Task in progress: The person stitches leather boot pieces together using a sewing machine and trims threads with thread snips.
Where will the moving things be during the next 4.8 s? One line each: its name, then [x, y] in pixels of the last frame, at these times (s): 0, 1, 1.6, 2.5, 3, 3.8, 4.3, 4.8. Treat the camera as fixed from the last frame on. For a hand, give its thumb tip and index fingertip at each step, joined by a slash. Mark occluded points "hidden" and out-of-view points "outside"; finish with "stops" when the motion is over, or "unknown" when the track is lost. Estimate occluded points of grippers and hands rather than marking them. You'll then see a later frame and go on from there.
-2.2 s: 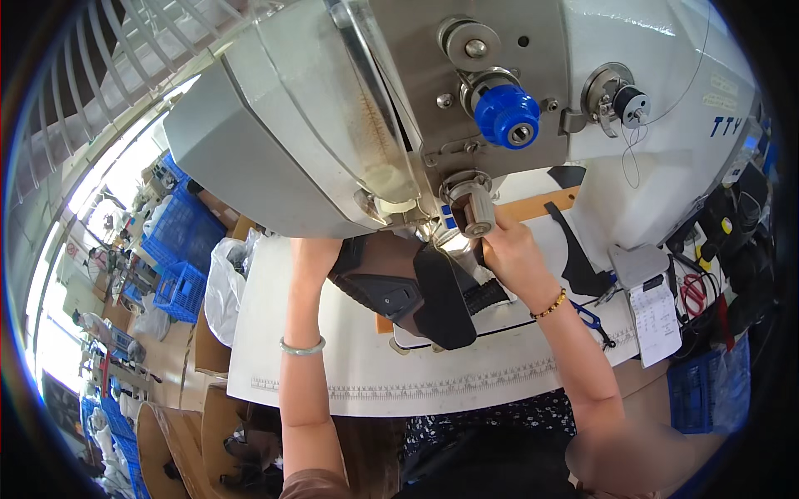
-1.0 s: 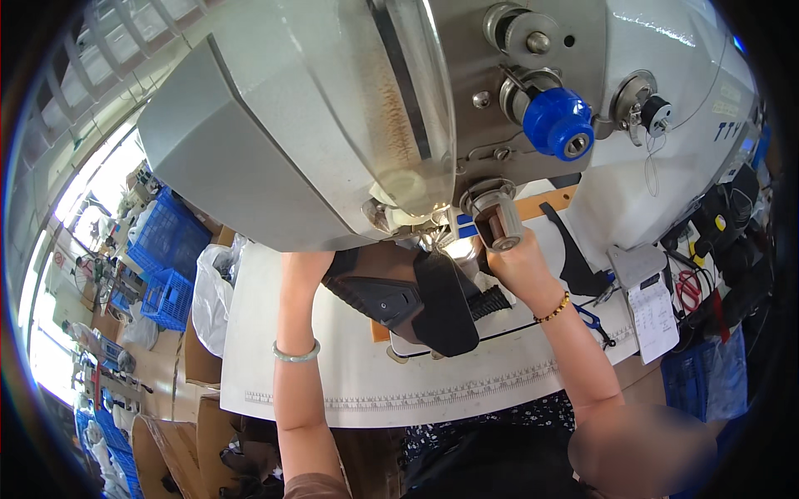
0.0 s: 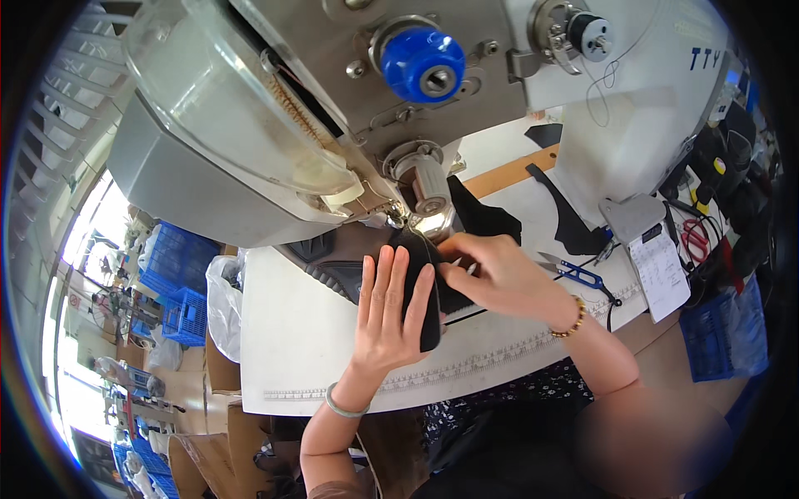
small black leather piece: [484, 215] [470, 229] [469, 234] [467, 242] [470, 242] [474, 223] [477, 211] [477, 211]
left hand: [431, 306]/[425, 266] [420, 321]/[423, 272] [422, 329]/[422, 273] [392, 290]/[394, 260] [380, 280]/[379, 254] [384, 315]/[390, 267] [417, 305]/[404, 268] [440, 321]/[422, 280]
right hand: [447, 268]/[447, 261] [461, 193]/[472, 204] [444, 184]/[441, 198] [463, 187]/[459, 207] [463, 209]/[457, 204] [454, 182]/[452, 194] [421, 263]/[411, 267] [454, 278]/[435, 279]

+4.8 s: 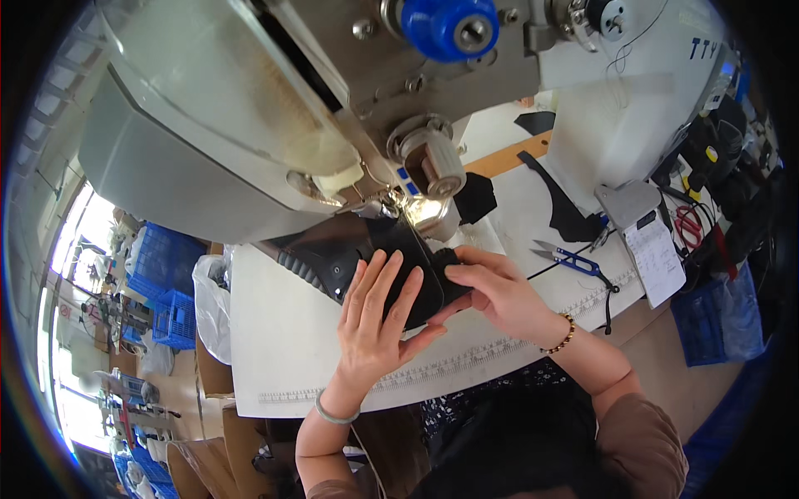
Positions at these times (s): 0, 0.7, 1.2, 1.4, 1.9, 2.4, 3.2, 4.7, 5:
brown and black leather boot upper: [356, 259] [351, 260] [352, 258] [341, 264] [348, 226] [332, 234] [329, 240] [345, 263] [344, 257]
left hand: [438, 314]/[419, 272] [428, 311]/[431, 297] [416, 307]/[420, 294] [378, 331]/[359, 330] [358, 320]/[380, 301] [380, 316]/[385, 300] [367, 318]/[380, 304] [352, 333]/[366, 314] [413, 311]/[420, 278]
right hand: [453, 268]/[431, 269] [451, 274]/[434, 281] [433, 264]/[431, 271] [438, 260]/[434, 265] [463, 237]/[451, 232] [483, 256]/[486, 223] [427, 299]/[379, 292] [425, 277]/[419, 271] [430, 274]/[421, 269]

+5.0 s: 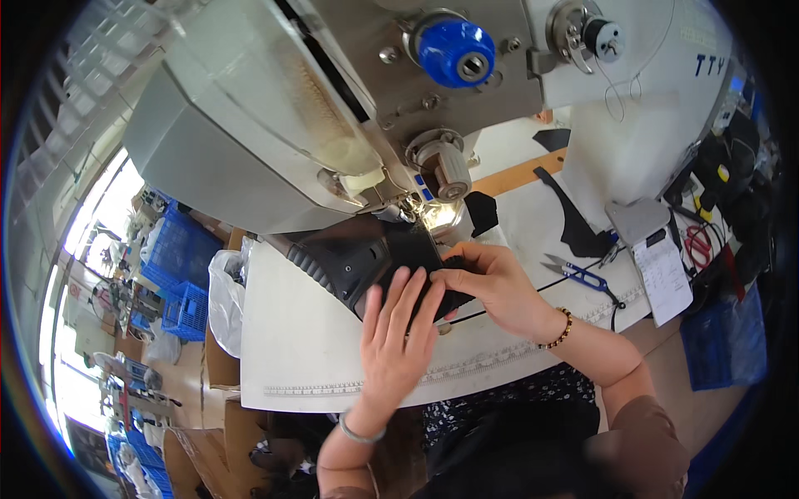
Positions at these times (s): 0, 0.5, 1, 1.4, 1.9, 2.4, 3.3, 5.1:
brown and black leather boot upper: [360, 259] [363, 266] [368, 258] [369, 256] [362, 249] [363, 252] [363, 243] [354, 249]
left hand: [421, 315]/[430, 284] [399, 314]/[420, 290] [398, 299]/[414, 269] [402, 289]/[414, 258] [430, 269]/[415, 246] [432, 274]/[424, 257] [424, 261]/[415, 246] [381, 262]/[396, 244]
right hand: [439, 280]/[431, 275] [444, 267]/[441, 283] [437, 257]/[432, 269] [445, 244]/[443, 266] [459, 271]/[446, 248] [452, 268]/[444, 245] [450, 251]/[445, 230] [454, 208]/[454, 200]

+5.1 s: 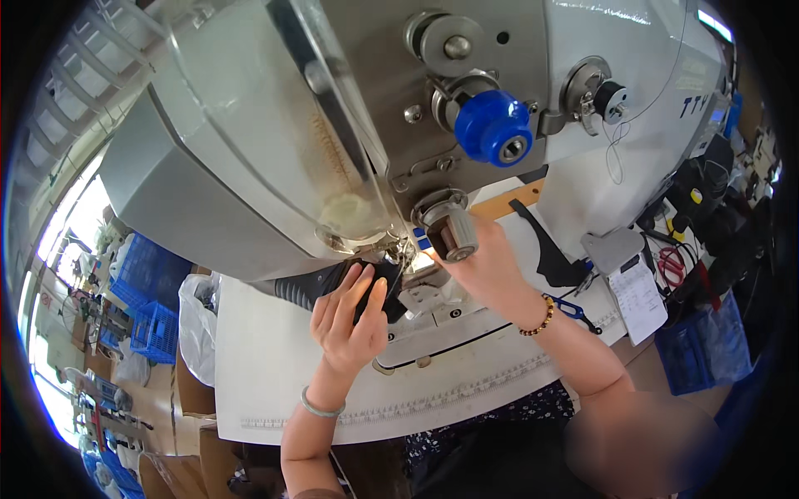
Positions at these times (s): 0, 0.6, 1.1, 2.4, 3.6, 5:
brown and black leather boot upper: [337, 287] [310, 315] [332, 349] [338, 362] [340, 357] [389, 369]
left hand: [364, 300]/[380, 283] [382, 309]/[383, 285] [395, 291]/[372, 273] [394, 299]/[400, 297] [401, 277]/[394, 269] [394, 282]/[387, 283]
right hand: [438, 246]/[438, 238] [440, 325]/[447, 303] [374, 380]/[382, 361] [401, 350]/[405, 339] [407, 328]/[404, 325] [438, 287]/[431, 303]

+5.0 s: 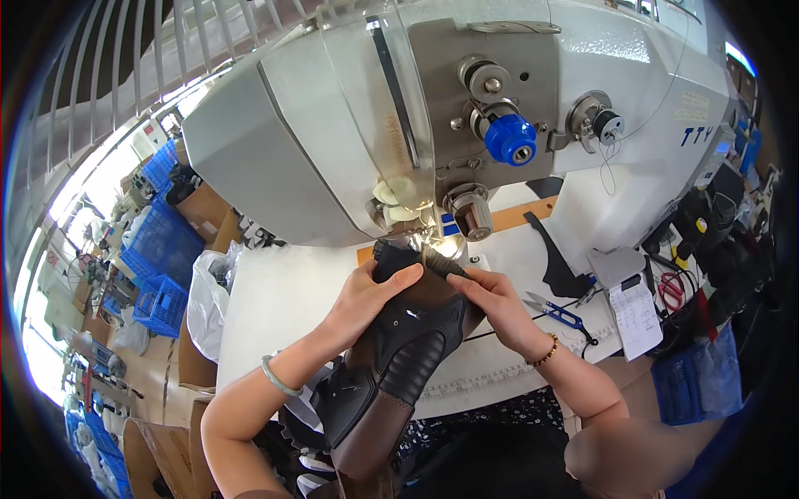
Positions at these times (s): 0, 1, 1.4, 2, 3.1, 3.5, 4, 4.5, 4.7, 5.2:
brown and black leather boot upper: [399, 349] [410, 355] [428, 355] [427, 343] [393, 341] [371, 333] [353, 303] [367, 294] [351, 304] [359, 306]
left hand: [416, 269]/[407, 272] [421, 280]/[410, 277] [418, 279]/[417, 280] [417, 272]/[418, 274] [407, 272]/[397, 258] [390, 265]/[392, 255] [338, 229]/[342, 207] [343, 331]/[343, 313] [398, 322]/[396, 283] [419, 321]/[412, 284]
right hand: [455, 278]/[446, 293] [456, 270]/[442, 270] [465, 272]/[472, 246] [464, 259]/[483, 250] [459, 266]/[479, 264] [454, 268]/[475, 268] [435, 290]/[454, 280] [437, 307]/[429, 288] [438, 306]/[424, 293] [444, 298]/[430, 287]

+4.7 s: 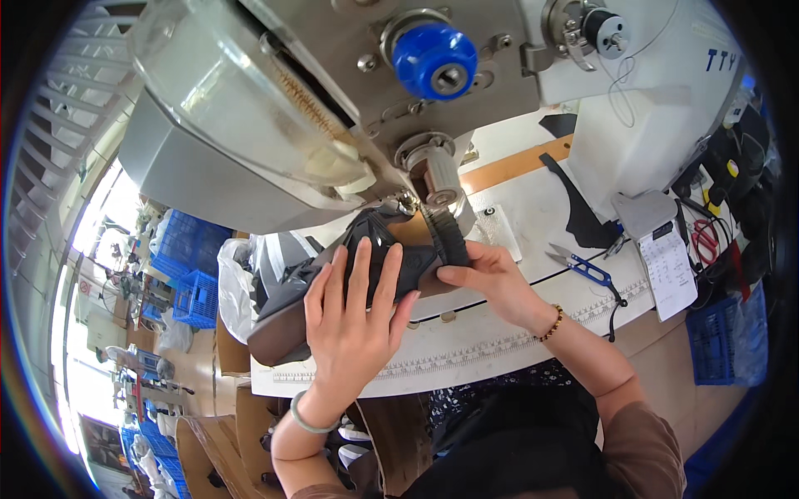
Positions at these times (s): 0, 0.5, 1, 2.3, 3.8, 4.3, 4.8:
brown and black leather boot upper: [350, 281] [360, 281] [354, 281] [356, 281] [357, 288] [357, 288] [367, 275]
left hand: [402, 294]/[392, 254] [425, 291]/[410, 253] [420, 290]/[404, 253] [400, 260]/[394, 238] [402, 256]/[397, 233] [385, 249]/[385, 233] [346, 247]/[338, 229]
right hand: [445, 273]/[430, 259] [451, 263]/[437, 251] [450, 268]/[436, 256] [442, 282]/[439, 296] [440, 283]/[435, 268] [445, 244]/[437, 259] [444, 255]/[429, 254]

